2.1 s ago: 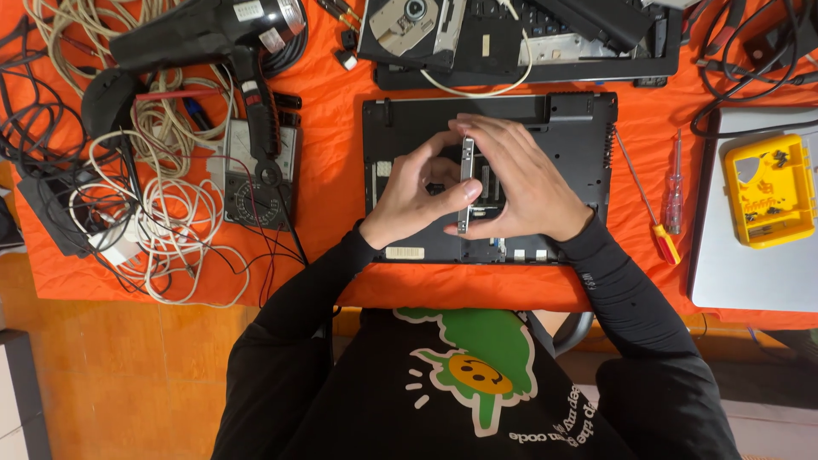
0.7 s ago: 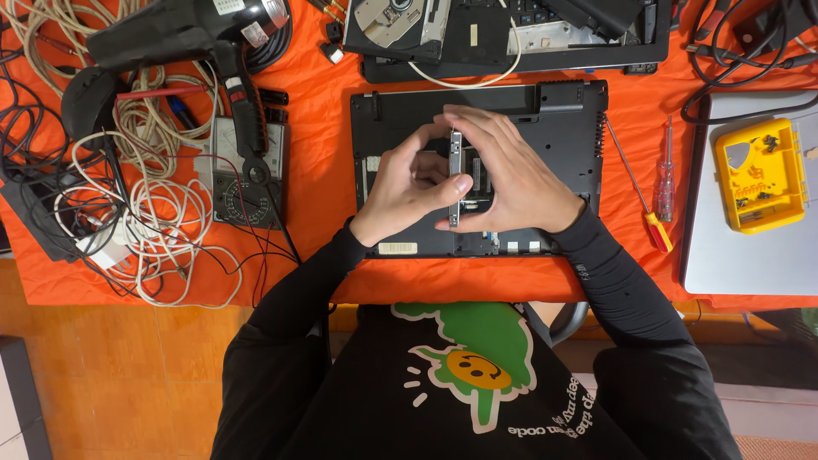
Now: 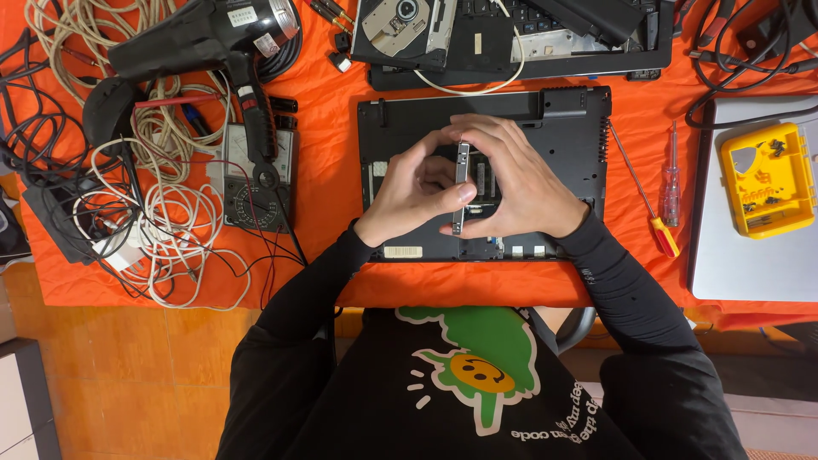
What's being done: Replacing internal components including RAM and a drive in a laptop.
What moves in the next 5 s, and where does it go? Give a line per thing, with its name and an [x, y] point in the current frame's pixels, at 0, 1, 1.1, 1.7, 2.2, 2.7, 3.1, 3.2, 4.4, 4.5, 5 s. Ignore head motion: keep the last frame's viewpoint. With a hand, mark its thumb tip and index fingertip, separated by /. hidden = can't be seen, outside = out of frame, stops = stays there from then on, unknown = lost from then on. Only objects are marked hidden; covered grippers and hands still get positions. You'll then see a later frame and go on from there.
left hand: [468, 192]/[462, 136] [466, 179]/[462, 143] [466, 179]/[462, 143] [466, 178]/[461, 142] [467, 178]/[460, 142] [465, 175]/[458, 139] stops
right hand: [448, 231]/[458, 134] [443, 234]/[451, 132] [443, 233]/[451, 130] [442, 235]/[449, 129] [443, 239]/[453, 123] [444, 232]/[455, 120] [444, 234]/[462, 110] [444, 234]/[459, 112] stops

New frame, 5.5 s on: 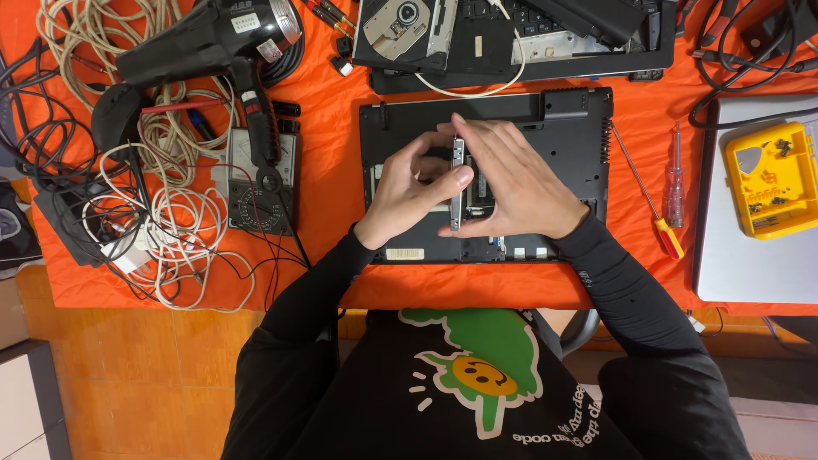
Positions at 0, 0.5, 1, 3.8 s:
2.5-inch drive in metal caddy: [458, 185] [452, 172] [458, 170] [467, 151]
left hand: [464, 174]/[460, 144] [466, 167]/[470, 136] [472, 161]/[472, 135] [483, 139]/[484, 122]
right hand: [444, 236]/[459, 115] [535, 202]/[584, 104] [686, 242]/[717, 229] unknown

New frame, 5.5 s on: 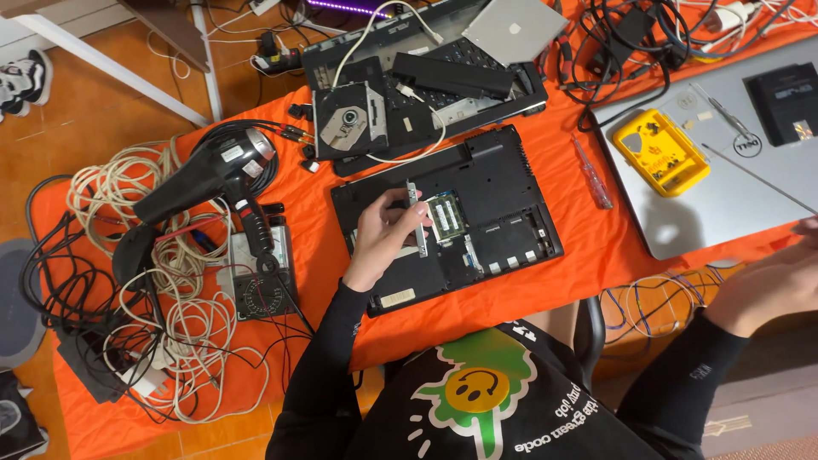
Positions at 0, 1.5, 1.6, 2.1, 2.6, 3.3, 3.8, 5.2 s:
yellow and red handled screwdriver: [782, 194] [760, 206] [758, 204] [758, 203] [764, 203] [774, 194] [676, 133] [450, 142]
right hand: outside/[804, 241] [801, 231]/[806, 234] [800, 231]/[805, 234] [795, 229]/[808, 228] [800, 227]/[808, 227] outside [768, 164]/[727, 164] [479, 121]/[497, 104]

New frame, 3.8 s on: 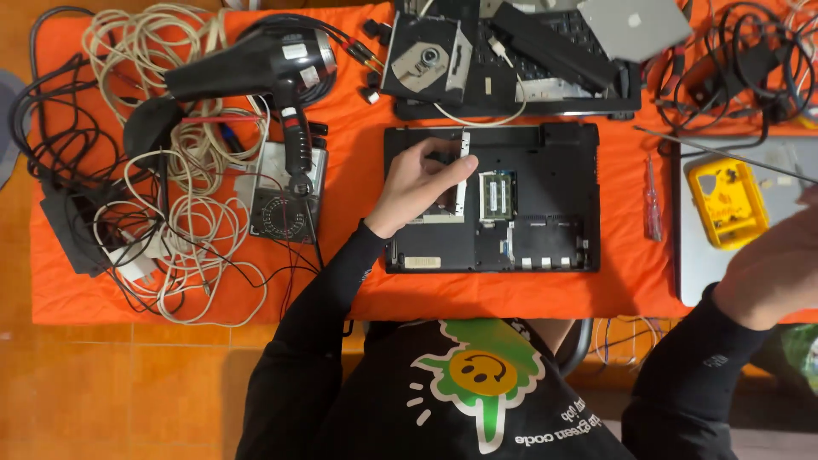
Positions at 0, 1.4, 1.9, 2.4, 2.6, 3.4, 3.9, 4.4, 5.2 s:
yellow and red handled screwdriver: [760, 166] [569, 104] [597, 96] [580, 100] [574, 100] [568, 101] [566, 111] [552, 114] [546, 129]
left hand: [469, 162]/[462, 154] [475, 162]/[463, 153] [469, 162]/[454, 134] [471, 166]/[458, 136] [472, 166]/[459, 137] [473, 166]/[461, 138] [473, 167]/[461, 140] [479, 165]/[466, 138] [478, 174]/[467, 146]
right hand: outside/[801, 213] [624, 88]/[647, 74] [645, 89]/[666, 69] [625, 89]/[647, 70] [613, 89]/[631, 71] [599, 93]/[620, 81] [591, 107]/[614, 86] [553, 120]/[576, 81] [540, 146]/[553, 106]

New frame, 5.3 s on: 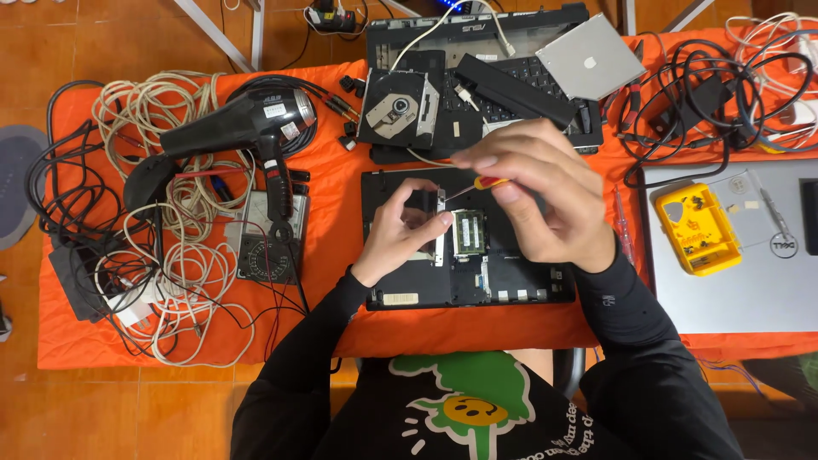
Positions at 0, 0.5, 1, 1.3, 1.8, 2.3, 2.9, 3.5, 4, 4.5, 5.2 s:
2.5-inch drive in metal caddy: [440, 227] [440, 224] [438, 224] [438, 221] [436, 221] [435, 221] [436, 220] [435, 220] [433, 221] [432, 222] [437, 211]
left hand: [447, 216]/[438, 189] [447, 216]/[437, 189] [447, 214]/[437, 188] [446, 212]/[436, 186] [444, 212]/[434, 184] [443, 212]/[433, 185] [445, 210]/[435, 183] [444, 210]/[434, 183] [442, 212]/[431, 187] [440, 211]/[430, 186] [448, 199]/[436, 174]
right hand: [482, 190]/[480, 161] [478, 189]/[480, 154] [467, 201]/[469, 170] [475, 192]/[470, 170] [465, 196]/[468, 172] [459, 204]/[460, 175] [472, 188]/[469, 165] [460, 200]/[462, 172] [458, 193]/[463, 166] [457, 193]/[446, 169] [470, 187]/[467, 166]

